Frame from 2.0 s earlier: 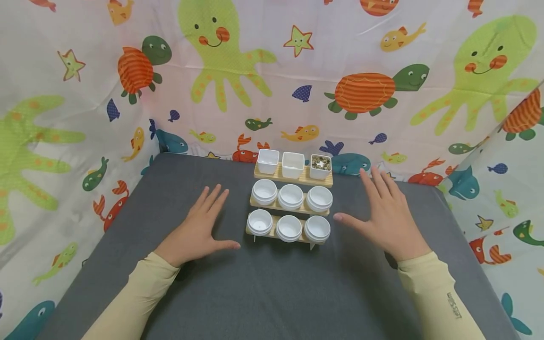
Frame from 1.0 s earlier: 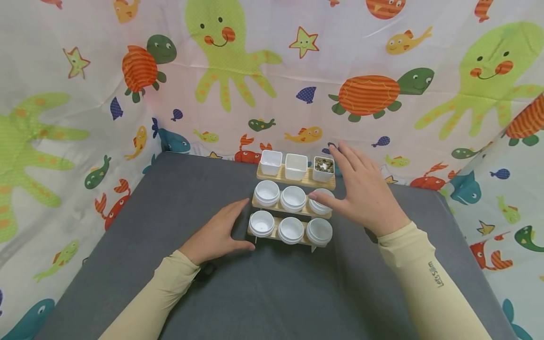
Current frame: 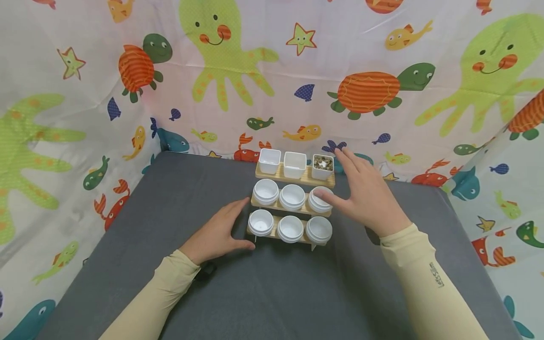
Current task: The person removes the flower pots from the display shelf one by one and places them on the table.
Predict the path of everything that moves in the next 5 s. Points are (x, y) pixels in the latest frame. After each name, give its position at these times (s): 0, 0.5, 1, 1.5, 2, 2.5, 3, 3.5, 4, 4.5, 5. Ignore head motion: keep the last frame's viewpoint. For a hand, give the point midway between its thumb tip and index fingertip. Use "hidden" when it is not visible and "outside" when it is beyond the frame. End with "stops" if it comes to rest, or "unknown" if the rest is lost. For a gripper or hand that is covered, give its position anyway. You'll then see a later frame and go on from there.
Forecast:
square white pot: (269, 161) (269, 161) (269, 161) (269, 161) (269, 161) (270, 160) (270, 160) (258, 158) (217, 171) (193, 190) (184, 200)
left hand: (254, 221) (249, 218) (244, 207) (251, 172) (270, 156) (276, 156) (279, 159) (267, 159) (227, 171) (202, 191) (193, 200)
right hand: (328, 171) (334, 184) (332, 198) (329, 205) (332, 205) (327, 208) stops

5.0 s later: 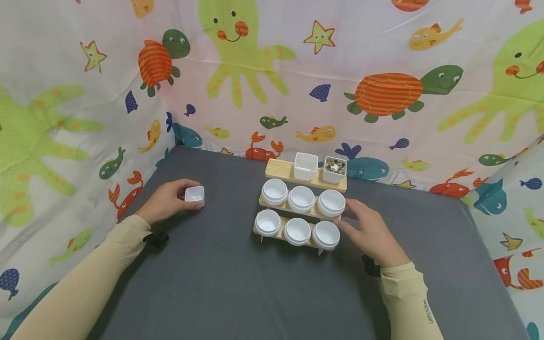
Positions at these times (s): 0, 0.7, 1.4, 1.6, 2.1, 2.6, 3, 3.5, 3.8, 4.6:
square white pot: (306, 165) (306, 165) (306, 165) (306, 165) (306, 165) (306, 164) (304, 165) (276, 157) (251, 160) (220, 190)
left hand: (203, 196) (204, 196) (239, 168) (263, 164) (303, 162) (312, 165) (311, 168) (284, 160) (260, 162) (228, 190)

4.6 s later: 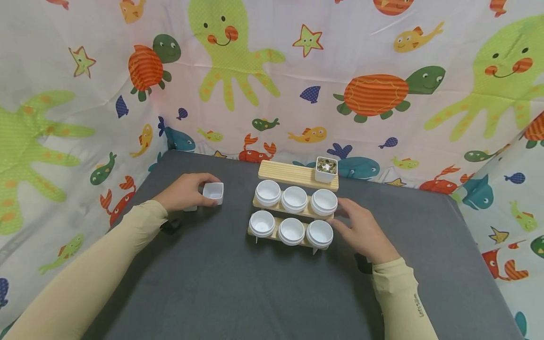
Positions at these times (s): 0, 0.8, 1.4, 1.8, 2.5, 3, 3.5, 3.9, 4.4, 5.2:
square white pot with pebbles: (326, 169) (326, 169) (326, 169) (326, 169) (326, 169) (326, 169) (327, 168) (326, 168) (310, 163) (236, 166)
left hand: (222, 192) (217, 199) (219, 199) (236, 181) (305, 158) (330, 163) (335, 167) (335, 169) (321, 165) (249, 167)

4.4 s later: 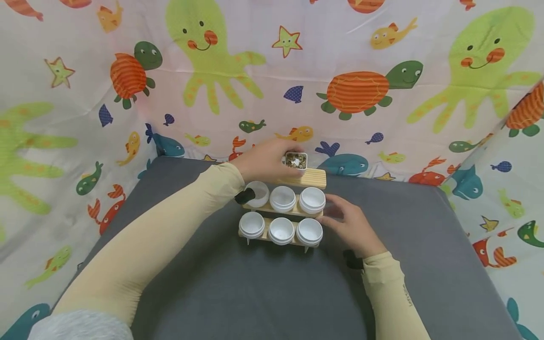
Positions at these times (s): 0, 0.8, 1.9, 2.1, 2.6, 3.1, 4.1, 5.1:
square white pot with pebbles: (295, 162) (222, 168) (219, 200) stops
round white pot: (258, 195) (258, 195) (258, 195) (258, 195) (258, 195) (258, 195) (255, 191) (224, 198)
left hand: (306, 164) (235, 169) (229, 200) (229, 200) (229, 200) (240, 185) (261, 192) (232, 197)

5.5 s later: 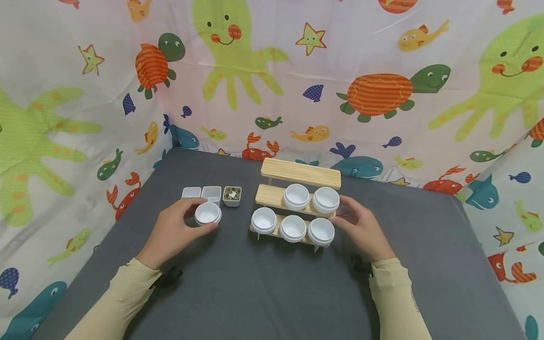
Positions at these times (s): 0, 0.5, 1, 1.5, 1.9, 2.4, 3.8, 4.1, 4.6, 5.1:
round white pot: (208, 214) (184, 223) stops
round white pot: (297, 196) (297, 196) (297, 196) (297, 196) (297, 196) (297, 196) (298, 196) (297, 196) (276, 197) (235, 200)
left hand: (215, 213) (191, 220) (191, 220) (191, 221) (190, 218) (218, 203) (303, 195) (302, 196) (283, 198) (242, 199)

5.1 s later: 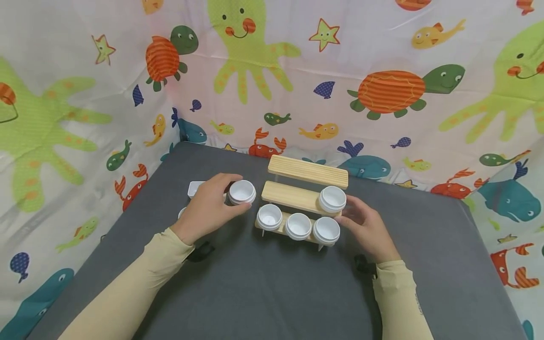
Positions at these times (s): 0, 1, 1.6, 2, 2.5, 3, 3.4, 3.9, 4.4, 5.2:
round white pot: (242, 193) (221, 211) stops
left hand: (249, 192) (228, 209) (227, 210) (227, 211) (225, 212) (225, 212) (228, 208) (280, 195) (336, 199) (340, 197)

